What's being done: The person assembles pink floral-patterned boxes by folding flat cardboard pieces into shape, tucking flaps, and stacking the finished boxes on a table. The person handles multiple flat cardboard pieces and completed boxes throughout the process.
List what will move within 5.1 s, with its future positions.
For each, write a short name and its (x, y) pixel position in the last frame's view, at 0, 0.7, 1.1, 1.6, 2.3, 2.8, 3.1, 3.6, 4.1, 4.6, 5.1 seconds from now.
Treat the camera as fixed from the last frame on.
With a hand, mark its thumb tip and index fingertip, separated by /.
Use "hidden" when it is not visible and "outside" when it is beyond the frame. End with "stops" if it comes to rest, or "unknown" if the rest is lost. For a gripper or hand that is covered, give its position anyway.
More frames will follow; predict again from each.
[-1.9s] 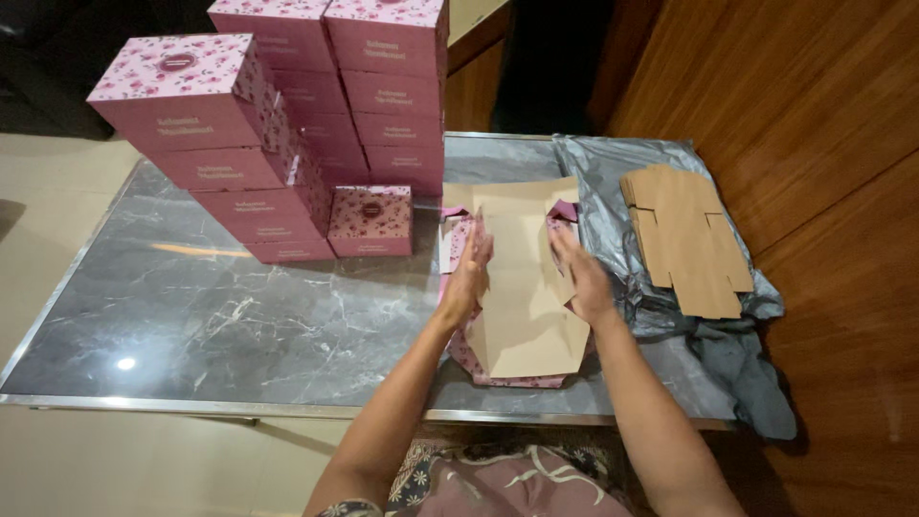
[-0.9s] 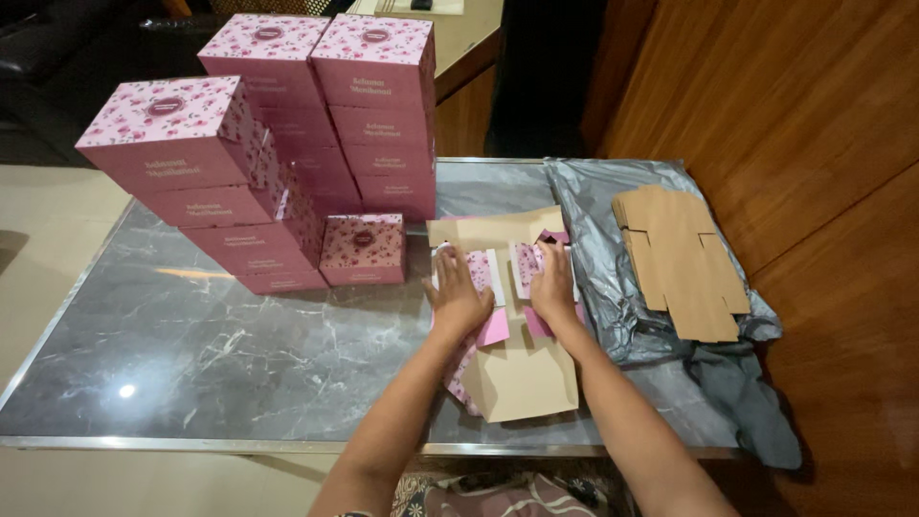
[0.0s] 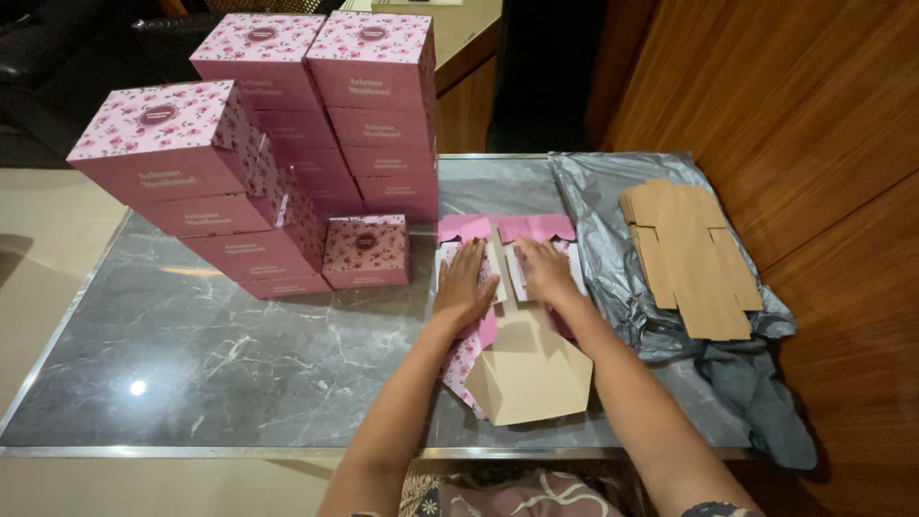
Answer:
pink floral cardboard box: (517, 323) (535, 321) (527, 338) (512, 341) (503, 311) (511, 306) (535, 302) (521, 282) (523, 317) (532, 305) (526, 302)
left hand: (495, 279)/(478, 241) (463, 308)/(458, 299) (408, 356)/(394, 319) (386, 355)/(385, 346) (536, 390)/(532, 384) (563, 330)/(530, 311) (555, 323)/(552, 309) (569, 340)/(578, 333) (582, 364)/(584, 322) (524, 352)/(540, 330) (535, 342)/(534, 335)
right hand: (533, 268)/(520, 235) (550, 416)/(558, 361) (546, 416)/(543, 383) (535, 410)/(522, 406) (568, 393)/(578, 373) (568, 390)/(572, 355) (593, 369)/(596, 335) (587, 370)/(593, 365) (604, 347)/(603, 327) (608, 338)/(611, 323) (581, 371)/(587, 362)

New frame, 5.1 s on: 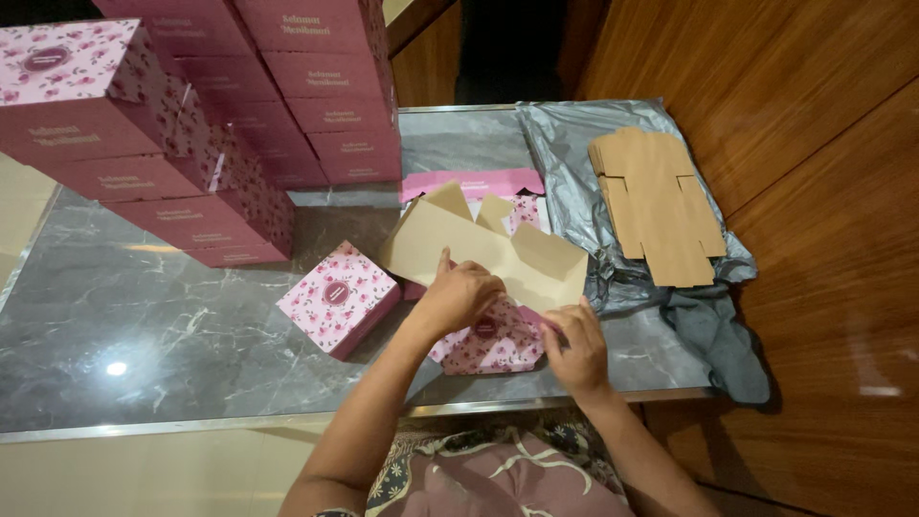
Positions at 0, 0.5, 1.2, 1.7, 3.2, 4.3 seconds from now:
pink floral cardboard box: (488, 258) (487, 260) (487, 259) (504, 240) (499, 299) (535, 314)
left hand: (499, 298)/(498, 291) (500, 307)/(506, 302) (443, 310)/(450, 283) (521, 305)/(523, 299) (503, 296)/(506, 306) (448, 320)/(468, 312)
right hand: (543, 324)/(549, 315) (539, 324)/(544, 318) (539, 315)/(538, 307) (528, 298)/(521, 291) (537, 329)/(533, 312) (569, 271)/(561, 260)

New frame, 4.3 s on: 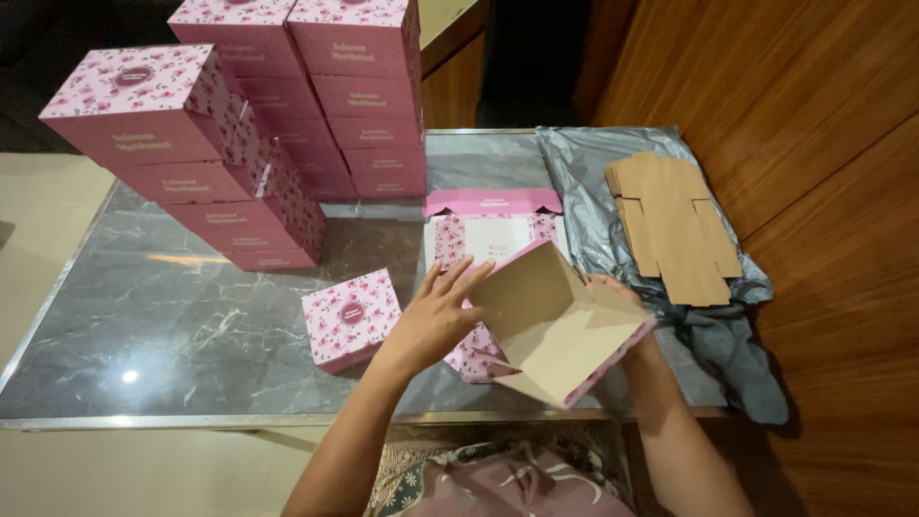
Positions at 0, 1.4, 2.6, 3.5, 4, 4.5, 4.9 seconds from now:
pink floral cardboard box: (553, 323) (518, 276) (521, 298) (506, 299) stops
left hand: (469, 323)/(489, 317) (507, 325)/(525, 274) (478, 353)/(458, 299) (466, 313)/(440, 278) (462, 305)/(453, 277) (459, 306)/(443, 272) (457, 306)/(438, 272)
right hand: (586, 284)/(579, 274) (543, 316)/(548, 308) (570, 306)/(573, 240) (527, 305)/(552, 267) (524, 309)/(542, 280) (525, 306)/(542, 289) (524, 305)/(543, 291)

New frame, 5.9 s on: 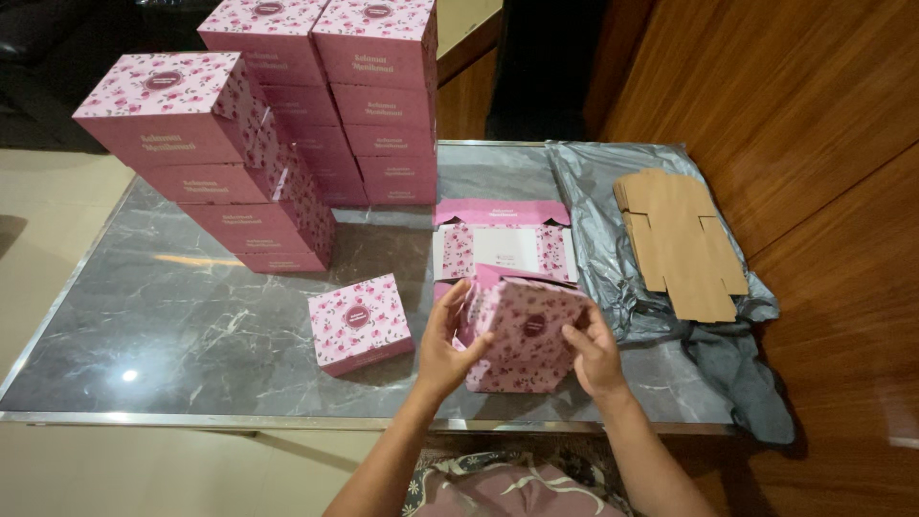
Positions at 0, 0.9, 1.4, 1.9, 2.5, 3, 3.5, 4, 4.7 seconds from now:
pink floral cardboard box: (523, 325) (506, 337) (453, 316) (334, 306) (344, 297) (376, 225) (358, 202) (358, 194) (348, 202)
pink floral cardboard box: (360, 325) (360, 325) (360, 325) (360, 325) (360, 338) (378, 274) (364, 249) (367, 242) (360, 249)
left hand: (494, 334)/(465, 280) (474, 328)/(478, 325) (378, 307)/(386, 283) (298, 332)/(282, 304) (323, 338)/(304, 311) (345, 256)/(312, 250) (352, 254)/(331, 248) (344, 261)/(317, 265) (317, 247)/(288, 243)
right hand: (566, 327)/(571, 294) (542, 341)/(542, 300) (503, 313)/(503, 291) (387, 290)/(388, 267) (403, 299)/(403, 271) (412, 268)/(431, 232) (406, 248)/(415, 210) (410, 241)/(419, 207) (403, 234)/(407, 201)

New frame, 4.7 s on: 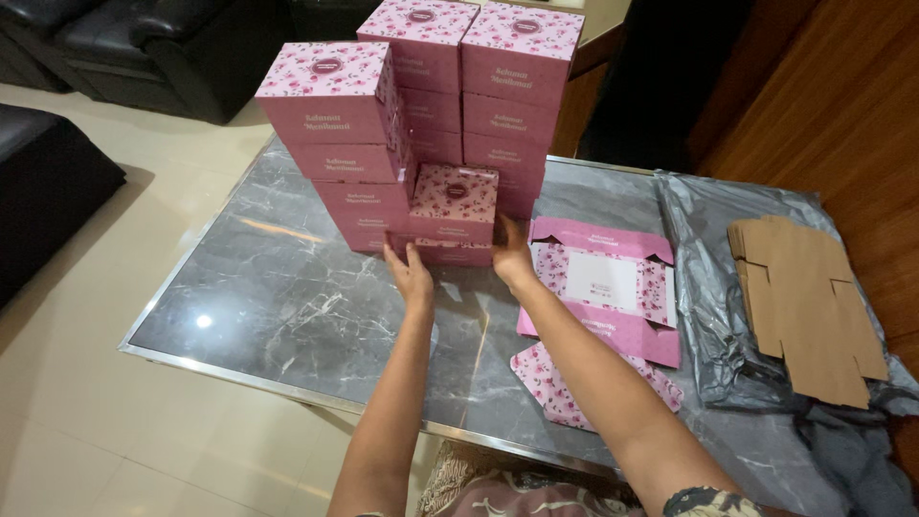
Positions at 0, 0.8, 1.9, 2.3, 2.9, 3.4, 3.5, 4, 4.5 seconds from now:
flat pink floral box blank: (602, 316) (600, 325) (606, 339) (607, 341) (665, 301) (625, 325) stops
left hand: (411, 243)/(384, 234) (486, 338)/(468, 312) (540, 402)/(521, 341) (541, 386)/(512, 347) (601, 434)/(632, 393) (581, 414)/(579, 407) (584, 414)/(583, 406) (580, 416)/(563, 358) (594, 440)/(576, 360)
right hand: (493, 244)/(502, 213) (561, 435)/(557, 375) (559, 464)/(558, 421) (620, 432)/(618, 425) (693, 410)/(687, 389) (620, 466)/(623, 430) (586, 469)/(600, 419) (641, 469)/(690, 430) (630, 437)/(673, 397)

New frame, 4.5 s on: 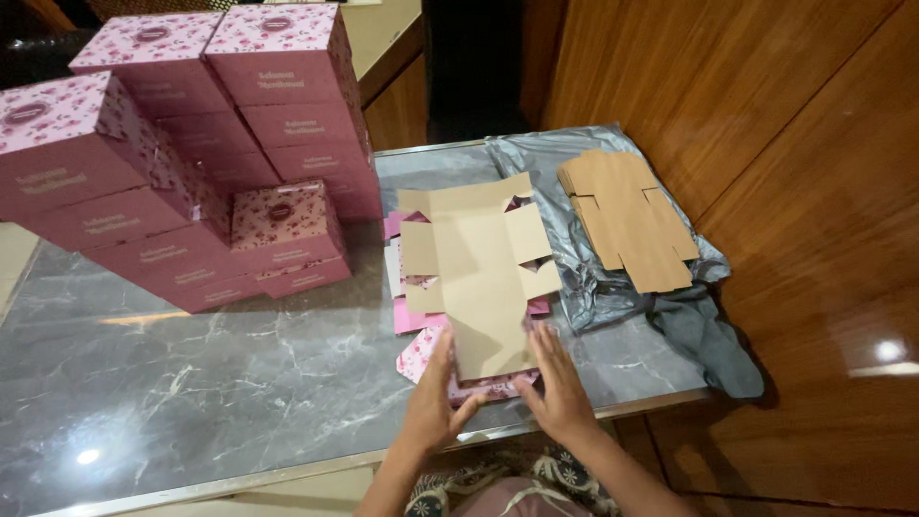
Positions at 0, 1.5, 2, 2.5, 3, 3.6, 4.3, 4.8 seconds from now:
flat pink floral box blank: (477, 280) (491, 295) (492, 304) (477, 319) (475, 328) (475, 310) (473, 303) (481, 335)
left hand: (483, 397)/(444, 332) (444, 326)/(419, 307) (432, 333)/(413, 326) (424, 384)/(413, 381) (395, 340)/(388, 348) (414, 288)/(394, 278) (422, 347)/(416, 345) (428, 396)/(429, 391)
right hand: (517, 380)/(537, 330) (559, 319)/(568, 297) (470, 412)/(474, 351) (542, 400)/(590, 334) (582, 369)/(563, 332) (468, 405)/(464, 356) (593, 305)/(586, 300) (480, 266)/(477, 221)

